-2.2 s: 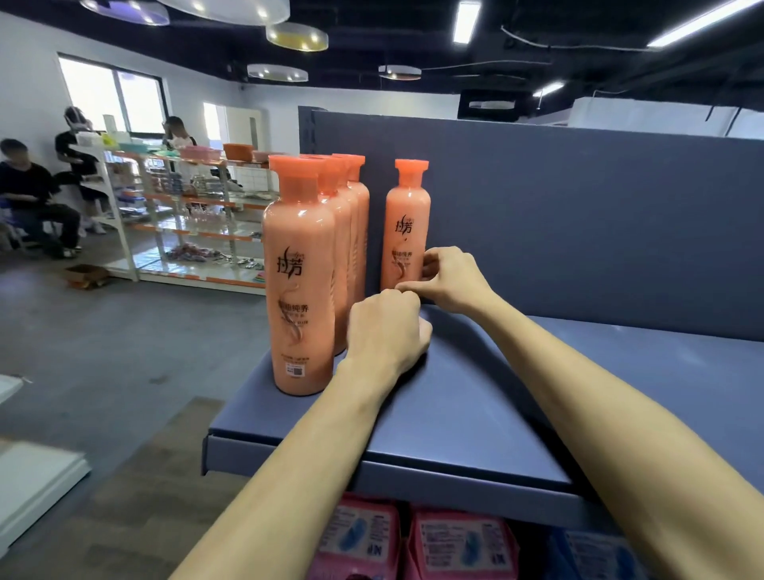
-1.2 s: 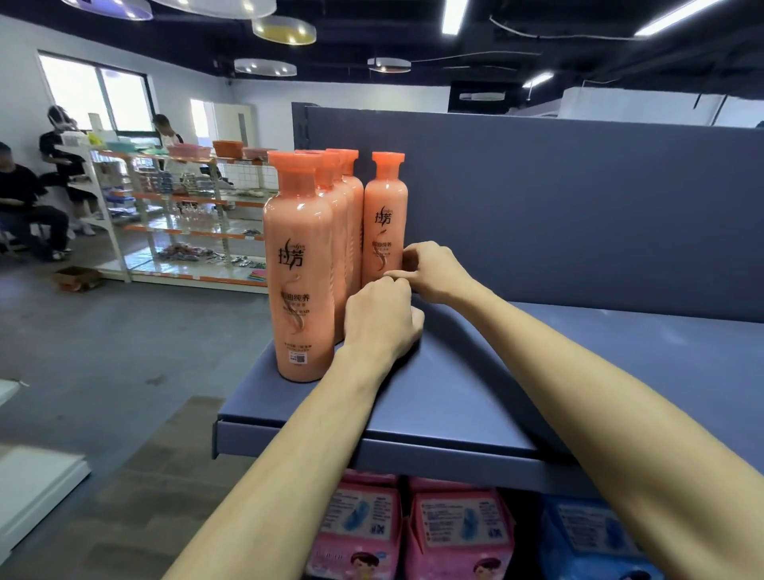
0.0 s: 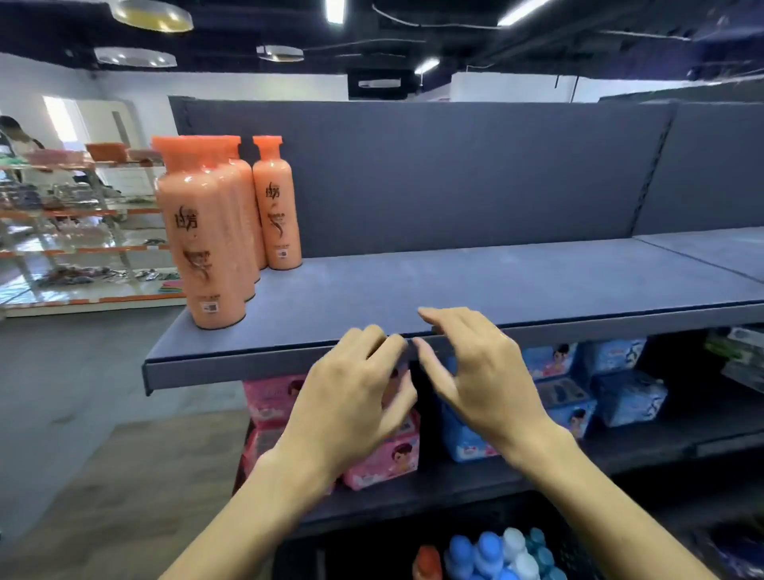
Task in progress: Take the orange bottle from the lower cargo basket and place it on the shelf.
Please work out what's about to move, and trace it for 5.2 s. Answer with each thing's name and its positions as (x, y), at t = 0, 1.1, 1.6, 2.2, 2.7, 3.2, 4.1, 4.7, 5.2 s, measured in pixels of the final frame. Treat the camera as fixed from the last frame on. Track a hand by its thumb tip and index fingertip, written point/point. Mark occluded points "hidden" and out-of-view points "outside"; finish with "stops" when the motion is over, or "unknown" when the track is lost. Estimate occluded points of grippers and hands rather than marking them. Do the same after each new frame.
orange shampoo bottle: hidden outside outside (430, 572) (452, 503) (454, 438) (370, 202) (340, 224) (341, 224)
left hand: (405, 370)/(397, 356) outside outside outside (421, 534)/(414, 517) (425, 465)/(414, 457) (350, 243)/(336, 237) (322, 247)/(305, 247) (317, 286)/(302, 283)
right hand: (422, 340)/(424, 312) outside outside (421, 561)/(442, 563) (450, 512)/(450, 476) (446, 437)/(450, 404) (369, 167)/(375, 164) (334, 196)/(346, 193) (334, 290)/(363, 263)

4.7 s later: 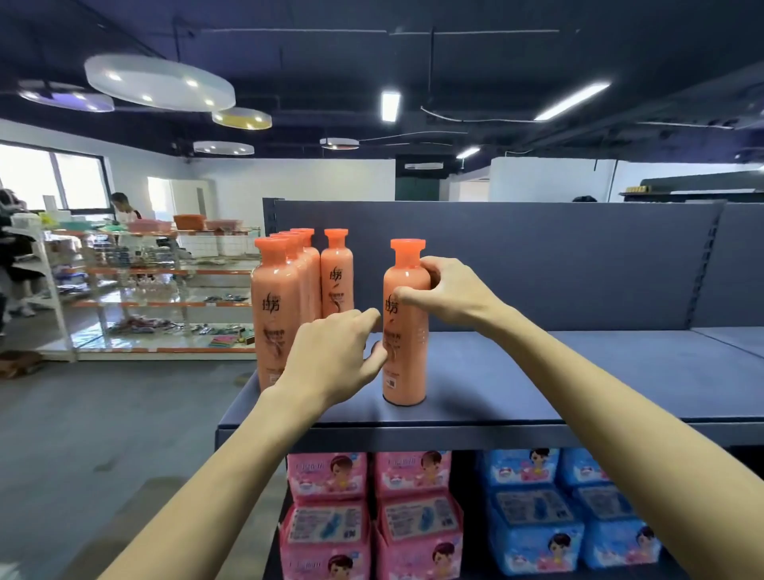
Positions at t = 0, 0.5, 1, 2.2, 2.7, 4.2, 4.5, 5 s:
orange shampoo bottle: (406, 324) (402, 320) (374, 305) (338, 287) (338, 286) (330, 286) stops
left hand: (383, 337)/(368, 334) (373, 368)/(360, 364) (358, 352)/(348, 350) (355, 352)/(349, 346) (357, 352)/(351, 350) (500, 499)/(492, 488) outside outside
right hand: (396, 292)/(406, 289) (389, 374)/(416, 349) (371, 353)/(384, 335) (332, 336)/(354, 328) (332, 337)/(358, 332) (521, 518)/(523, 484) outside/(529, 579) outside

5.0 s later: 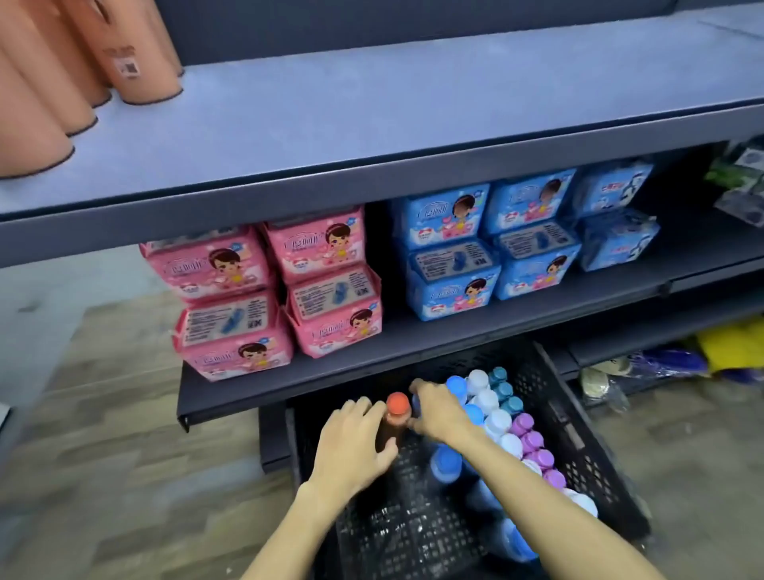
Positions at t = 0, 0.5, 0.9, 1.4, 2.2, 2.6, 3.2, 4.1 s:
orange shampoo bottle: (394, 420) (388, 410) (383, 413) (383, 415) (405, 361) (407, 306) outside outside
left hand: (393, 450)/(380, 431) (385, 457)/(371, 426) (378, 450)/(371, 428) (375, 450)/(371, 431) (384, 391)/(376, 371) (367, 328)/(359, 307) outside (55, 2)/outside
right hand: (402, 418)/(412, 396) (393, 416)/(399, 399) (389, 421)/(395, 399) (387, 423)/(394, 403) (396, 365)/(417, 331) (390, 293)/(420, 247) outside outside

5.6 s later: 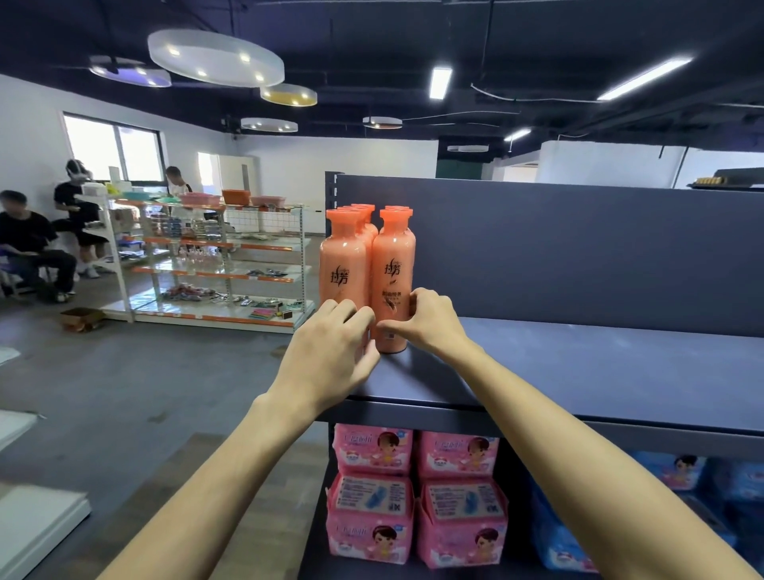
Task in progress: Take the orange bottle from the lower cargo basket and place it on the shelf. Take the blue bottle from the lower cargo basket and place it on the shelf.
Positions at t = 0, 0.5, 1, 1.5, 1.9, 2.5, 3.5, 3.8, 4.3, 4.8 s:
blue shampoo bottle: outside outside outside outside outside outside (623, 563) (666, 480) (601, 313) (543, 293)
left hand: (372, 341)/(361, 334) (433, 363)/(428, 350) (583, 558)/(566, 550) outside outside outside (524, 555)/(509, 545) (536, 471)/(520, 465) (518, 319)/(511, 322) (485, 300)/(479, 302)
right hand: (374, 328)/(403, 312) (439, 350)/(452, 326) (593, 541)/(588, 498) outside outside outside (581, 540)/(607, 514) (613, 424)/(641, 416) (580, 260)/(608, 265) (517, 247)/(566, 252)

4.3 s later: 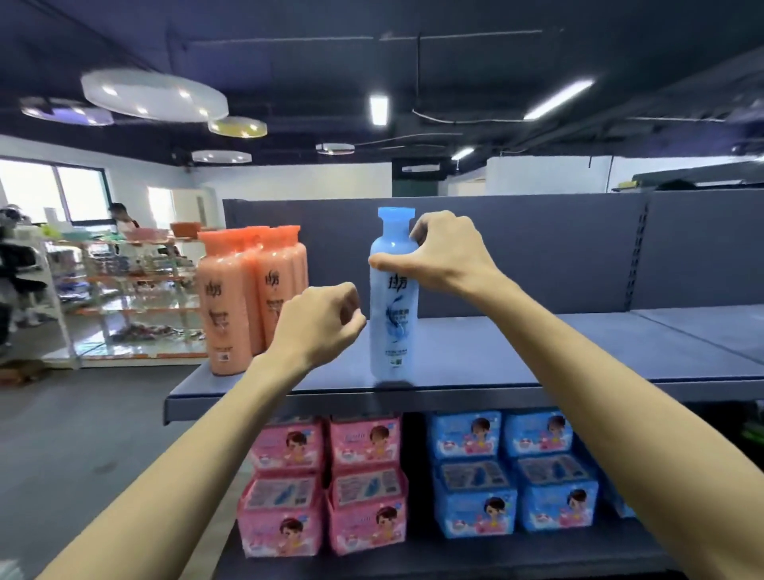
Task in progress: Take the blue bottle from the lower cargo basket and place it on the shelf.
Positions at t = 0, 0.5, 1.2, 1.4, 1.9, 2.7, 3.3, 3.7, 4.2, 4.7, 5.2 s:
blue shampoo bottle: (394, 297) (371, 288) (350, 294) (349, 295) (346, 293) (329, 279) (328, 276) (326, 284) stops
left hand: (357, 310)/(351, 314) (340, 299)/(335, 301) (322, 307)/(317, 311) (322, 312)/(317, 313) (316, 327)/(312, 328) (317, 332)/(315, 332) (319, 335)/(315, 337) (324, 332)/(318, 332) (353, 339)/(353, 341) (428, 567)/(426, 563) outside
right hand: (376, 257)/(417, 260) (353, 252)/(394, 253) (334, 263)/(367, 262) (335, 291)/(361, 273) (339, 338)/(355, 319) (322, 322)/(342, 312) (319, 319)/(338, 314) (335, 305)/(354, 297) (375, 364)/(388, 351) (444, 542)/(455, 522) outside

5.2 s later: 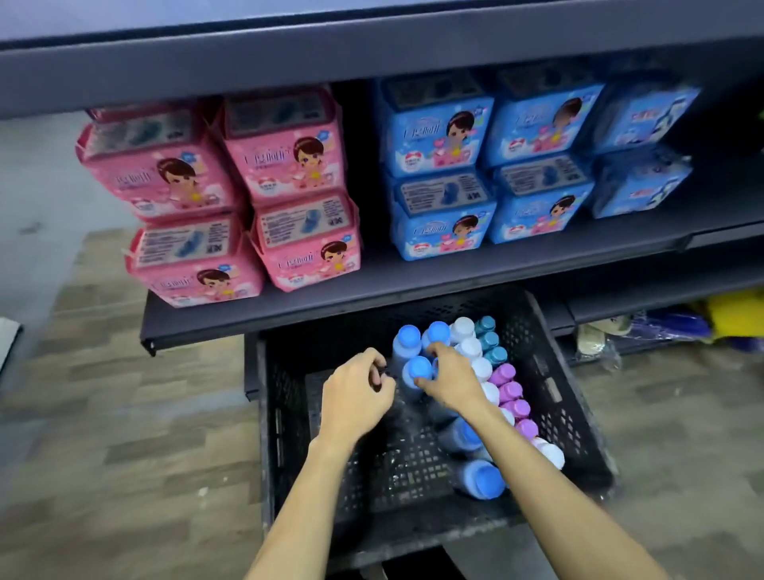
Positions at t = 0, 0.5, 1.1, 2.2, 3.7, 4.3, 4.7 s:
blue shampoo bottle: (417, 375) (408, 373) (407, 375) (400, 326) hidden hidden hidden
left hand: (386, 379)/(385, 372) (371, 383)/(372, 375) (365, 365)/(366, 356) (355, 326)/(355, 315) unknown
right hand: (418, 380)/(427, 361) (422, 382)/(420, 352) (401, 387)/(418, 357) (396, 312)/(424, 277) unknown

